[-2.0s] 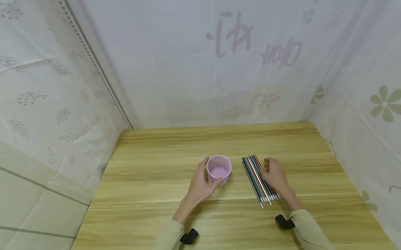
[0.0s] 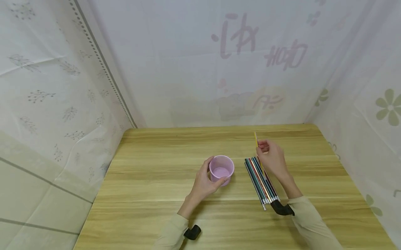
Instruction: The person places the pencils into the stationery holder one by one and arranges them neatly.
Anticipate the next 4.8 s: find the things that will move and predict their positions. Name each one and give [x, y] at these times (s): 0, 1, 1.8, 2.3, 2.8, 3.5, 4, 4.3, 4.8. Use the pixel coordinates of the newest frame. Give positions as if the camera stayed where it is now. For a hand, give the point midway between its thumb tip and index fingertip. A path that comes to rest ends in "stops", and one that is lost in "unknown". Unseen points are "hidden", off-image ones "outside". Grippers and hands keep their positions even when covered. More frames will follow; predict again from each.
yellow pencil: [261, 157] [238, 137] [223, 150] [219, 156] [218, 159] stops
right hand: [255, 147] [235, 130] [220, 143] [215, 151] [217, 154] [238, 146] [253, 144] [259, 149] [262, 156]

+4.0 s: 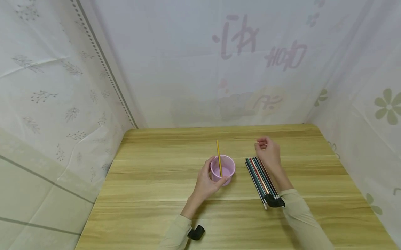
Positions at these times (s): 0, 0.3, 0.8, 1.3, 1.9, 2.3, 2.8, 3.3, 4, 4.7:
red pencil: [269, 177] [269, 177] [269, 177] [269, 177] [269, 174] [271, 166] [264, 153] [255, 136] [237, 133] [228, 147]
right hand: [254, 144] [260, 148] [262, 155] [260, 161] [260, 158] [262, 150] [259, 137] [255, 120] [238, 117] [226, 131]

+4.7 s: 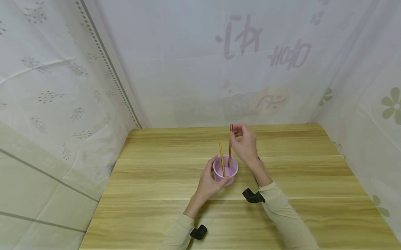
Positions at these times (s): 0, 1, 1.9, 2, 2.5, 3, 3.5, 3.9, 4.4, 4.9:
red pencil: [230, 147] [224, 158] stops
dark blue pencil: [270, 178] [270, 178] [270, 178] [270, 178] [270, 178] [270, 178] [270, 178] [270, 177] [270, 175] [267, 168]
right hand: [228, 131] [222, 145] [244, 146] [247, 147] [256, 155] [259, 159] [262, 162] [261, 163] [260, 160] [258, 153]

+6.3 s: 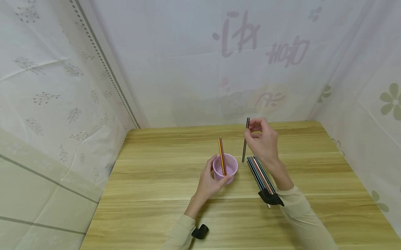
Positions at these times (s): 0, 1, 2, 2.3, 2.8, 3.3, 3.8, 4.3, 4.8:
dark blue pencil: [246, 141] [229, 150] [225, 156] stops
right hand: [245, 128] [226, 137] [226, 145] [233, 145] [244, 148] [253, 156] [258, 163] [260, 165] [258, 167]

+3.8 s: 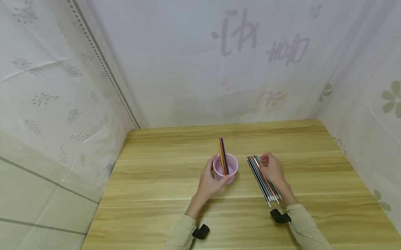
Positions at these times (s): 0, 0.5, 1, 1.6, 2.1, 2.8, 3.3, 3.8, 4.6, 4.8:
teal pencil: [268, 176] [269, 176] [269, 177] [269, 172] [267, 168] [257, 153] [247, 139] [234, 135] [225, 148] [223, 150]
right hand: [259, 162] [261, 164] [259, 166] [260, 161] [259, 153] [254, 140] [246, 128] [232, 124] [219, 136] [217, 138]

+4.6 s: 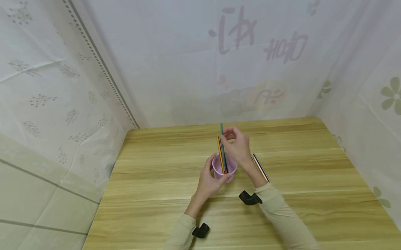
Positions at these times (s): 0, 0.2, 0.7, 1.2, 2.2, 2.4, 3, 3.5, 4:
teal pencil: [224, 147] [222, 149] [220, 153] [219, 155] stops
right hand: [218, 135] [216, 137] [214, 143] [215, 148] [234, 147] [238, 147] [250, 154] [257, 161] [258, 167]

